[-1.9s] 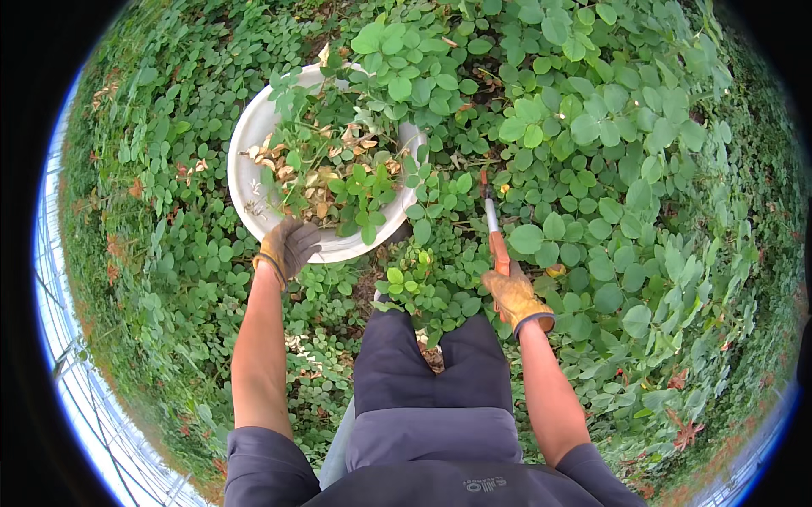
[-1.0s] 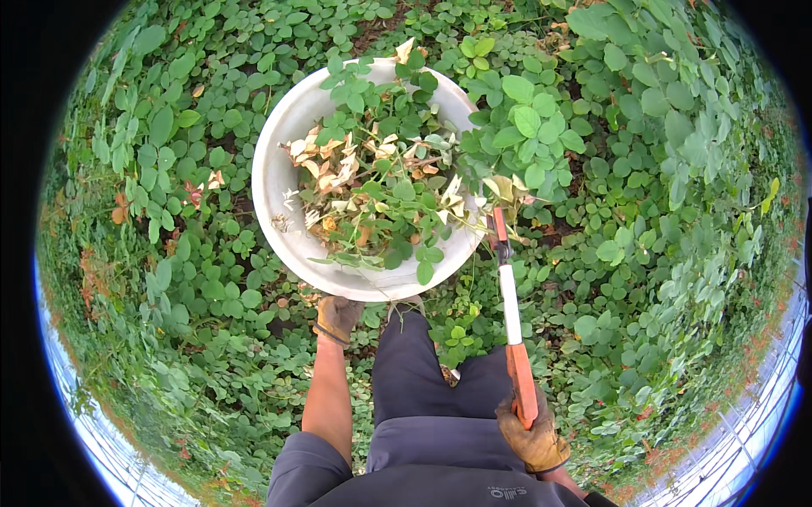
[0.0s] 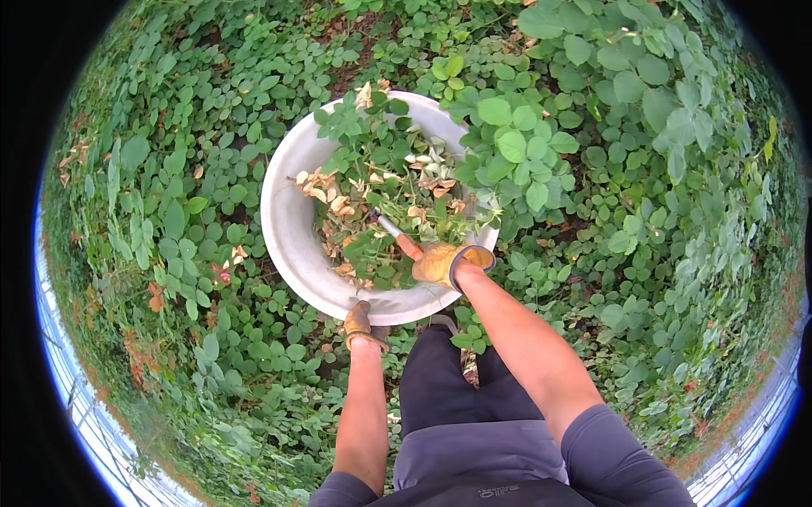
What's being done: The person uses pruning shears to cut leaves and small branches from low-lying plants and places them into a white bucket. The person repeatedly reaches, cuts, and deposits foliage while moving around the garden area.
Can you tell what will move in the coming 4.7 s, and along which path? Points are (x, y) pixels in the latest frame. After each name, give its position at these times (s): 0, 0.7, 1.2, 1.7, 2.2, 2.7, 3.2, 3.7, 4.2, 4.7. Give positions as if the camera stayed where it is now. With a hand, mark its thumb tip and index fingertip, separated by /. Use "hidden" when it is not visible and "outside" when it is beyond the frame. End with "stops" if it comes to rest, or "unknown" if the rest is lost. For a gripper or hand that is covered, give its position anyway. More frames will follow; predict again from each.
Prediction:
white plastic bucket: (379, 208) (269, 130) outside stops
orange-handled long pruning shears: (401, 238) (600, 337) (522, 305) (489, 227) (537, 258) (529, 269) (525, 279) (524, 267) (516, 236) (540, 236)
small green leaf sprig: hidden hidden hidden hidden hidden (476, 249) (474, 258) (389, 224) hidden hidden
bushy green leafy branch: (514, 152) (514, 152) (514, 152) (514, 152) (514, 152) (514, 152) (514, 152) (514, 152) (484, 139) (456, 155)
left hand: (366, 302)/(367, 300) (187, 281)/(211, 262) (358, 86)/(356, 93) (448, 177)/(435, 182) (448, 221)/(454, 221) (448, 266)/(456, 260) (447, 273)/(459, 266) (389, 236)/(389, 243) (468, 154)/(469, 170) (437, 196)/(430, 202)
right hand: (418, 265)/(423, 263) (607, 400)/(589, 369) (502, 351)/(506, 346) (486, 280)/(489, 268) (525, 297)/(525, 293) (517, 300)/(525, 292) (517, 288)/(520, 284) (507, 317)/(516, 302) (512, 289)/(518, 275) (543, 274)/(530, 266)

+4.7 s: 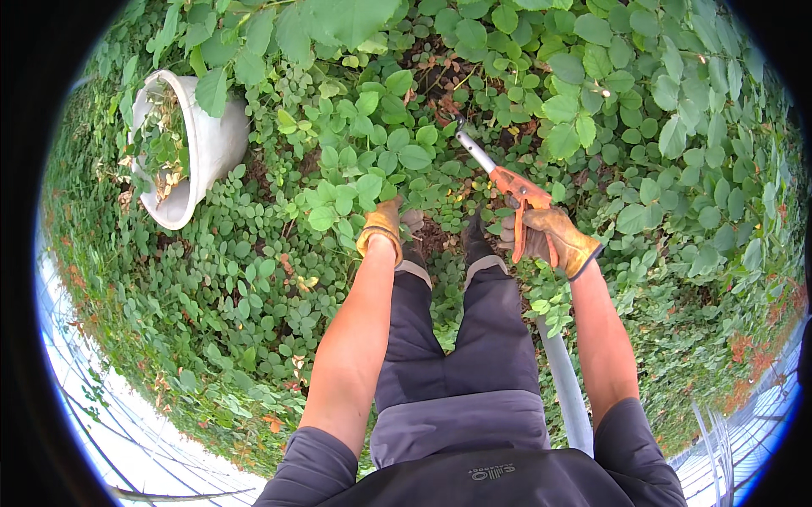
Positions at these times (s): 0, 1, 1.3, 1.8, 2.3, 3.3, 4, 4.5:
orange-handled long pruning shears: (495, 174) (453, 192) (495, 167) (483, 151) (461, 273) (449, 148) (313, 224) (187, 196)
bushy green leafy branch: (362, 171) (359, 181) (354, 177) (351, 165) (325, 173) (255, 212) (214, 206) (159, 160)
left hand: (393, 199)/(396, 206) (395, 209)/(401, 214) (380, 207)/(390, 212) (374, 196)/(382, 202) (344, 215)/(343, 228) (252, 267)/(260, 254) (216, 251)/(217, 238) (144, 197)/(146, 191)
right hand: (522, 215)/(511, 208) (482, 257)/(485, 232) (514, 201)/(518, 193) (504, 187)/(506, 185) (474, 319)/(478, 319) (463, 191)/(473, 180) (331, 286)/(335, 271) (188, 229)/(198, 218)

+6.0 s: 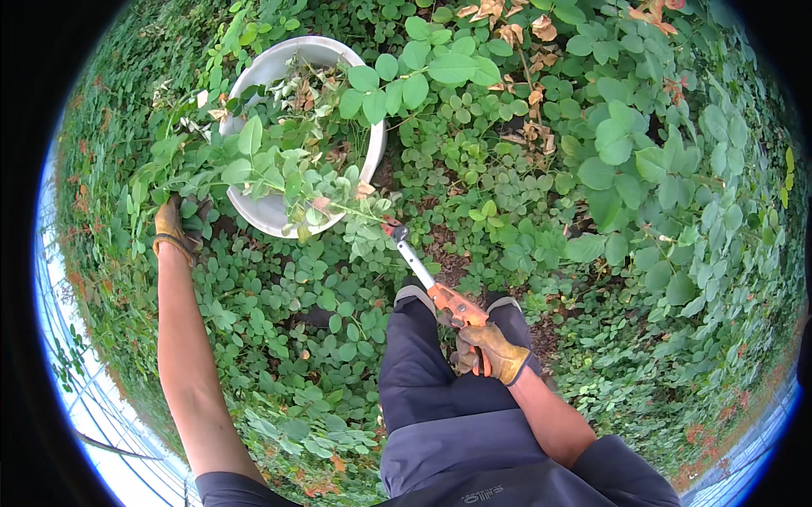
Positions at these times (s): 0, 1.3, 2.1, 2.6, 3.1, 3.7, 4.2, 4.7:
orange-handled long pruning shears: (431, 288) (508, 231) (362, 264) (345, 221) (332, 249) (320, 223) (377, 251) (361, 243)
bushy green leafy branch: (241, 165) (271, 126) (263, 134) stops
dried brown-leaved branch: (524, 70) (524, 61) (348, 55) (408, 174) (298, 134) (287, 90) stops
left hand: (174, 191)/(187, 185) (261, 150)/(238, 152) (359, 227)/(362, 220) (322, 233)/(341, 238) (291, 227)/(313, 212) (312, 224)/(331, 222) (393, 249)/(402, 240) (374, 232)/(383, 224)
right hand: (460, 334)/(451, 324) (469, 295)/(472, 292) (366, 356)/(375, 311) (336, 299)/(340, 280) (375, 356)/(352, 302) (334, 317)/(342, 274) (551, 158)/(541, 164) (532, 182)/(522, 185)

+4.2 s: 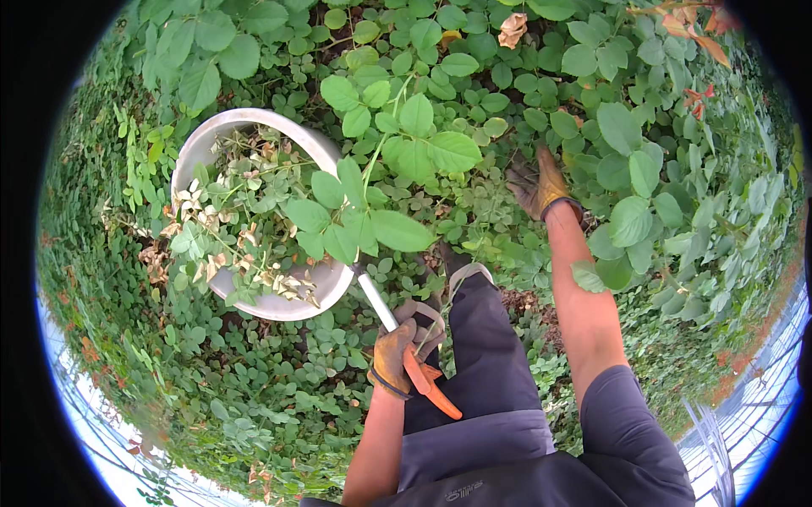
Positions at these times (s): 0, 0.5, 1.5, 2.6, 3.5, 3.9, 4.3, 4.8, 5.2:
orange-handled long pruning shears: (393, 330) (375, 326) (370, 309) (362, 302) (360, 299) (348, 316) (361, 302) (475, 268) (466, 218)
long green stem with broad leaves: (374, 165) (374, 165) (374, 165) (374, 165) (374, 165) (374, 165) (374, 165) (393, 147) (304, 111)
left hand: (409, 326)/(412, 306) (384, 313)/(387, 294) (385, 304)/(392, 289) (372, 300)/(385, 285) (372, 295)/(385, 281) (357, 304)/(370, 293) (381, 298)/(383, 280) (381, 169)/(383, 153) (252, 126)/(276, 119)
right hand: (538, 155)/(527, 162) (526, 197)/(516, 199) (532, 147)/(528, 151) (479, 189)/(485, 178) (493, 187)/(498, 188) (510, 338)/(515, 336) (488, 360)/(517, 326) (462, 331)/(478, 284) (473, 298)/(496, 233)

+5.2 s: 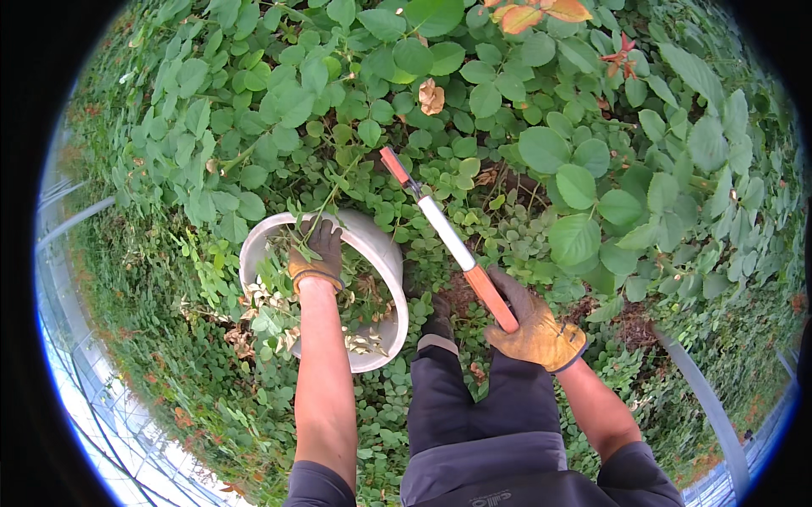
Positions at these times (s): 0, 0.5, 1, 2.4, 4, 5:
orange-handled long pruning shears: (467, 262) (460, 179) (440, 142) (412, 153) (398, 340) (351, 253)
long green stem with broad leaves: (320, 213) (336, 220) (345, 231) hidden hidden hidden
left hand: (289, 229)/(307, 217) (317, 237)/(333, 226) (333, 238)/(350, 226) (242, 208)/(256, 195) (378, 373)/(389, 375) (325, 366)/(333, 362)
right hand: (489, 328)/(498, 267) (477, 209)/(480, 183) (468, 157)/(461, 137) (426, 168)/(430, 159) (420, 378)/(430, 357) (378, 310)/(385, 280)

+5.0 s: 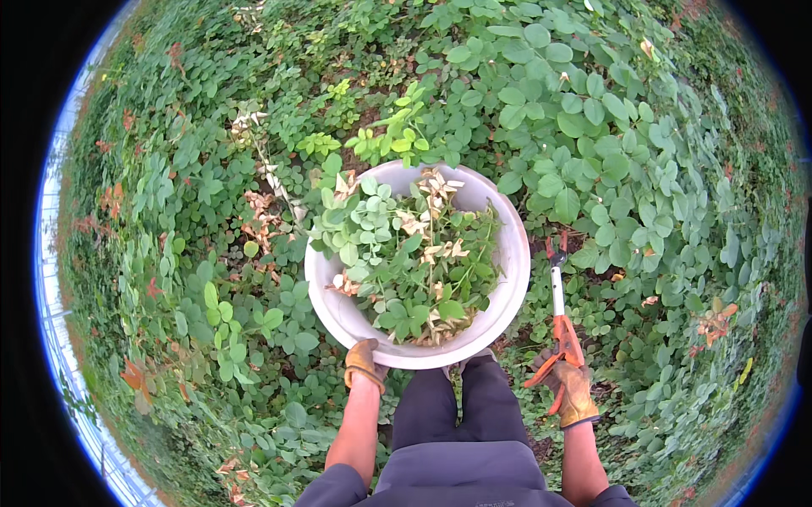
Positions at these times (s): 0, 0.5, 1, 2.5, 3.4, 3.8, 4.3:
white plastic bucket: (417, 264) (257, 162) (320, 66) stops
orange-handled long pruning shears: (561, 319) (535, 328) (481, 246) (474, 195) (440, 262) (463, 263) (436, 208)
light green leafy shoot: (393, 127) (393, 127) (393, 127) (363, 135) (287, 167) (263, 44) (341, 23)
left hand: (369, 340)/(369, 340) (178, 271)/(192, 264) (395, 188)/(407, 184) (370, 131)/(377, 139) (279, 165)/(288, 169) (251, 68)/(264, 79) (363, 182)/(358, 192)
right hand: (557, 365)/(557, 348) (533, 365)/(538, 356) (477, 291)/(491, 270) (472, 215)/(469, 217) (441, 296)/(442, 299) (462, 298)/(469, 302) (443, 247)/(452, 248)

